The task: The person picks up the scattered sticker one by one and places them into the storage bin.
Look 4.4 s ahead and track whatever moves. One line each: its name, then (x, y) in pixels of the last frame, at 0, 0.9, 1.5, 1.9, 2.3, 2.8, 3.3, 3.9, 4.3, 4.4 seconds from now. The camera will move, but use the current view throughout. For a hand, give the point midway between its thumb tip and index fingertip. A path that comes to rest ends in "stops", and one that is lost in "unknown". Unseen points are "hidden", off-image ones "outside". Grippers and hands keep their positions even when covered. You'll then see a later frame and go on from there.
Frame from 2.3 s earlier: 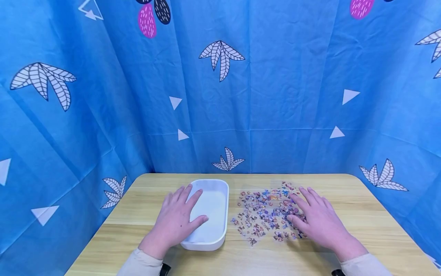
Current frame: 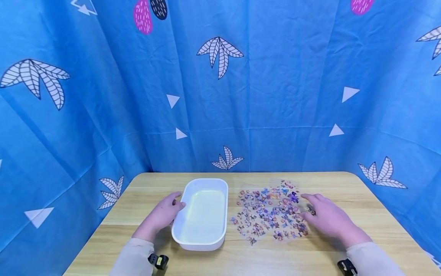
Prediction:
right hand: (298, 204) (300, 206) (302, 192) (297, 185) (295, 183) (294, 185) (295, 187) (299, 188) stops

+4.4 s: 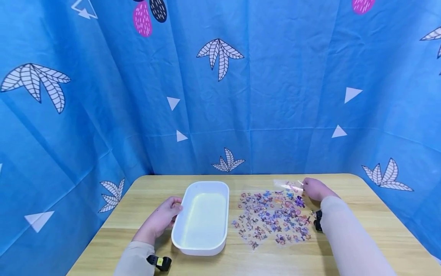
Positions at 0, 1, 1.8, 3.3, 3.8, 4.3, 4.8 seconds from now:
clear pony sticker sheet: (289, 194) (288, 191) (278, 182) (235, 192) (224, 197) (212, 199) (209, 201)
right hand: (301, 188) (303, 191) (293, 182) (249, 185) (237, 187) (227, 190) (224, 192)

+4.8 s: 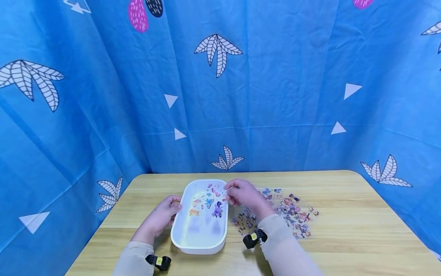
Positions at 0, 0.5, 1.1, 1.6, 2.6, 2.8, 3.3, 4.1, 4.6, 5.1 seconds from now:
clear pony sticker sheet: (208, 200) (210, 209) (213, 212) (203, 222) stops
right hand: (224, 191) (221, 194) (221, 194) (222, 192) (253, 182) (260, 182) (276, 184) (302, 193) (307, 203) (311, 211)

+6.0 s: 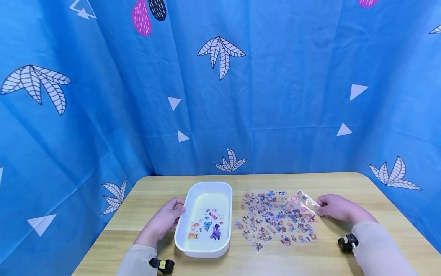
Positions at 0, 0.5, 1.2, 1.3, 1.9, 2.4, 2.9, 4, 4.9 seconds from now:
clear cartoon puppy and girl sticker sheet: (302, 207) (305, 204) (304, 192) (306, 190) (291, 182) (276, 177) (260, 182) (228, 195) (225, 212)
right hand: (316, 212) (321, 207) (321, 196) (321, 196) (307, 188) (291, 187) (275, 190) (239, 192) (239, 206)

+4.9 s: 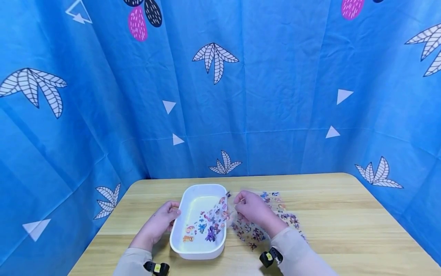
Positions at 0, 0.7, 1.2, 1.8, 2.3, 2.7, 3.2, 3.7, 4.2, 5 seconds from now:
clear cartoon puppy and girl sticker sheet: (220, 213) (208, 209) (206, 213) (206, 216) (205, 218) (204, 223) stops
right hand: (233, 207) (217, 206) (213, 209) (215, 212) (215, 213) (214, 215) (220, 205) (240, 196) (260, 191) (272, 191)

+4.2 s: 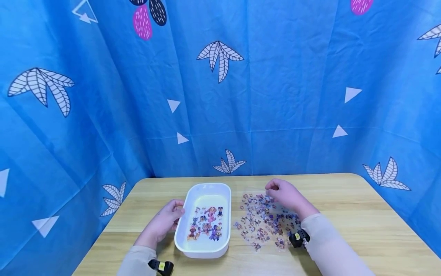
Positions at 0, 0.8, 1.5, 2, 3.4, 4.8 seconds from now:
right hand: (264, 191) (277, 191) (279, 194) (278, 197) (282, 199) unknown

